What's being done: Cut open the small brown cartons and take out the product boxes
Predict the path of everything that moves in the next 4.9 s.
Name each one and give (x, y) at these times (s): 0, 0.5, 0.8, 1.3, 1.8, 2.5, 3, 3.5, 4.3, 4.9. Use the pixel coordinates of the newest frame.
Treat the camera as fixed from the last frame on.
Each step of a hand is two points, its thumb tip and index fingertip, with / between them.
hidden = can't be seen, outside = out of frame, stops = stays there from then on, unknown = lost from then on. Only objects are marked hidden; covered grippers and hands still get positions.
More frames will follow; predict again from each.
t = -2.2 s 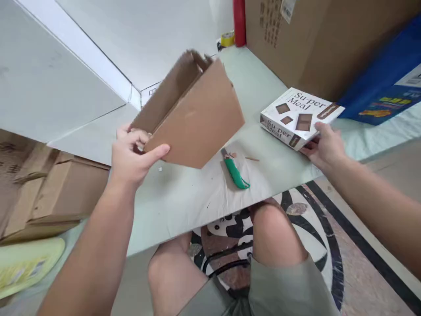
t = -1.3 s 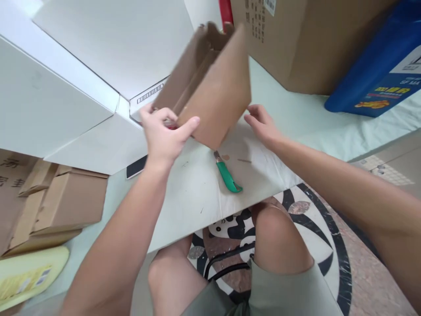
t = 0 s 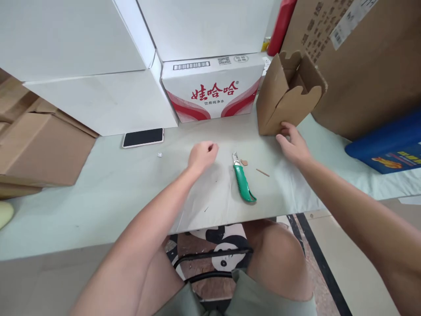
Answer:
small brown carton: (289, 95) (278, 87) stops
green utility knife: (243, 181) (243, 181) (243, 181) (243, 181) (243, 181) (243, 181) (243, 181) (243, 181) (238, 173) (299, 164)
small brown carton: (46, 151) (46, 151) (46, 151) (46, 151) (46, 151) (48, 152) (118, 173) (188, 179) (181, 179) (203, 180)
left hand: (217, 146)/(213, 156) (207, 161)/(203, 170) (188, 162)/(180, 174) (132, 189)/(146, 197) (39, 209)/(60, 183) (5, 230)/(17, 210) (9, 227)/(21, 215) (97, 187)/(111, 177) (128, 174)/(132, 165) (153, 180)/(156, 169)
right hand: (276, 136)/(280, 123) (253, 143)/(253, 134) (267, 171)/(265, 153) (200, 196)/(181, 182) (39, 229)/(34, 215) (8, 209)/(9, 180) (118, 213)/(89, 195) (203, 192)/(198, 164) (232, 181)/(243, 165) (281, 165)/(262, 145)

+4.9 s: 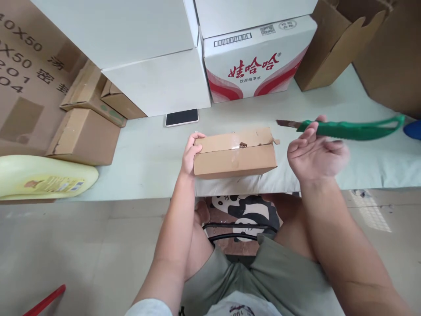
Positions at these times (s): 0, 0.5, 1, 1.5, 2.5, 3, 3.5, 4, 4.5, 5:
green utility knife: (345, 130) (311, 126) (293, 137) (293, 144) (308, 150) (312, 144) (298, 141) hidden hidden hidden
small brown carton: (235, 154) (241, 155) (244, 156) (244, 156) (247, 155) (248, 155) (248, 156) (244, 175) (247, 171) (227, 175)
left hand: (202, 145)/(201, 138) (206, 147)/(205, 141) (207, 147)/(207, 142) (209, 149)/(208, 142) (211, 150)/(210, 142) (217, 173)/(211, 154) (223, 181)/(212, 181) (221, 198)/(217, 197) (218, 195)/(212, 188) (211, 193)/(200, 194)
right hand: (324, 133)/(303, 115) (315, 119)/(306, 122) (301, 135)/(286, 136) (280, 141)/(276, 146) (313, 148)/(309, 156) (289, 134)/(294, 128) (282, 154)/(282, 141) (264, 185)/(252, 182) (271, 168)/(279, 173) (246, 180)/(229, 152)

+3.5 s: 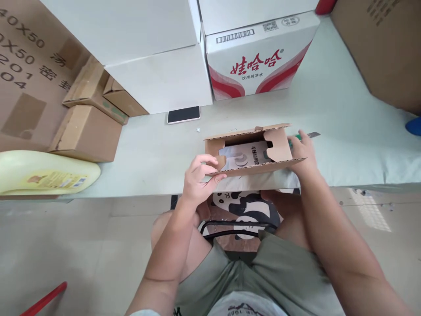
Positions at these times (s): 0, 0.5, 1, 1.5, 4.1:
small brown carton: (250, 153) (244, 171) (249, 167) (226, 171) (248, 152)
teal and white product box: (245, 157) (245, 157) (245, 157) (239, 165) hidden
left hand: (226, 175)/(215, 175) (224, 192)/(219, 191) (221, 189)/(215, 182) (214, 186)/(203, 188) (213, 307)/(206, 212)
right hand: (283, 151)/(283, 138) (267, 178)/(255, 176) (275, 162)/(282, 167) (248, 175)/(232, 149) unknown

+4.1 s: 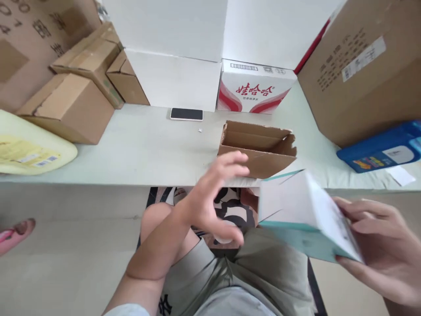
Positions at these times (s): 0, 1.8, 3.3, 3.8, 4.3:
small brown carton: (257, 151) (257, 151) (257, 151) (257, 151) (257, 140)
teal and white product box: hidden (256, 107) (268, 54) (259, 78) (315, 132)
left hand: (246, 241)/(249, 169) (254, 79)/(254, 88) (250, 33)/(239, 28) unknown

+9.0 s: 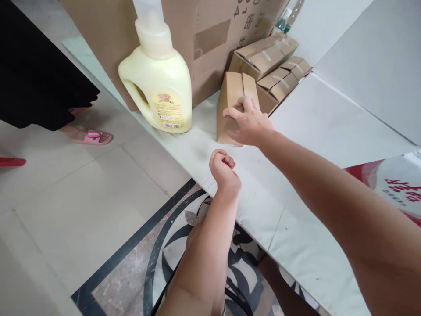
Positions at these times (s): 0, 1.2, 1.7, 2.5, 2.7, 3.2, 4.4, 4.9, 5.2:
green utility knife: hidden (379, 281) (412, 291) outside outside outside outside (387, 290) outside
small brown carton: (237, 105) (335, 227) (347, 237) (345, 239) (342, 238) (341, 237) (349, 242) (341, 236) (361, 259)
left hand: (226, 156)/(221, 156) (348, 211)/(344, 199) (361, 221)/(353, 207) (368, 225)/(357, 212) (366, 225)/(355, 212) (367, 226)/(354, 211) (380, 230)/(351, 196) (354, 255)/(340, 221) (351, 286)/(343, 269)
right hand: (225, 129)/(225, 118) (393, 299)/(392, 282) unknown

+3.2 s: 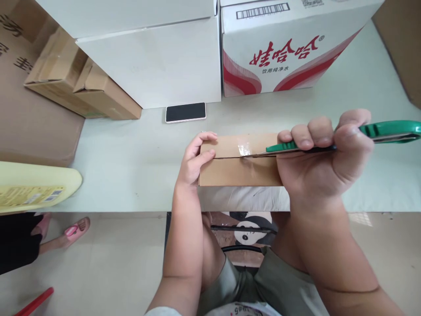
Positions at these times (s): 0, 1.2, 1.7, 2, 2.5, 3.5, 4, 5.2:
green utility knife: (339, 140) (413, 142) (315, 160) (338, 168) (338, 168) hidden hidden hidden
small brown carton: (241, 161) (257, 159) (253, 163) (263, 178) (268, 179) (255, 188) (261, 183) (246, 219)
yellow snack box: hidden (252, 155) (252, 155) (252, 155) (252, 155) (259, 194) (259, 184) (259, 170)
left hand: (216, 152)/(214, 142) (212, 153)/(199, 133) (216, 187)/(203, 164) (223, 214)/(214, 206) (236, 208)/(228, 186) (239, 232)/(218, 201) (220, 229)/(201, 202) (212, 215)/(213, 215)
right hand: (334, 124)/(335, 141) (374, 131)/(366, 112) (298, 162)/(290, 149) (332, 188)/(311, 171) (326, 207)/(303, 194) (308, 222)/(291, 187) unknown

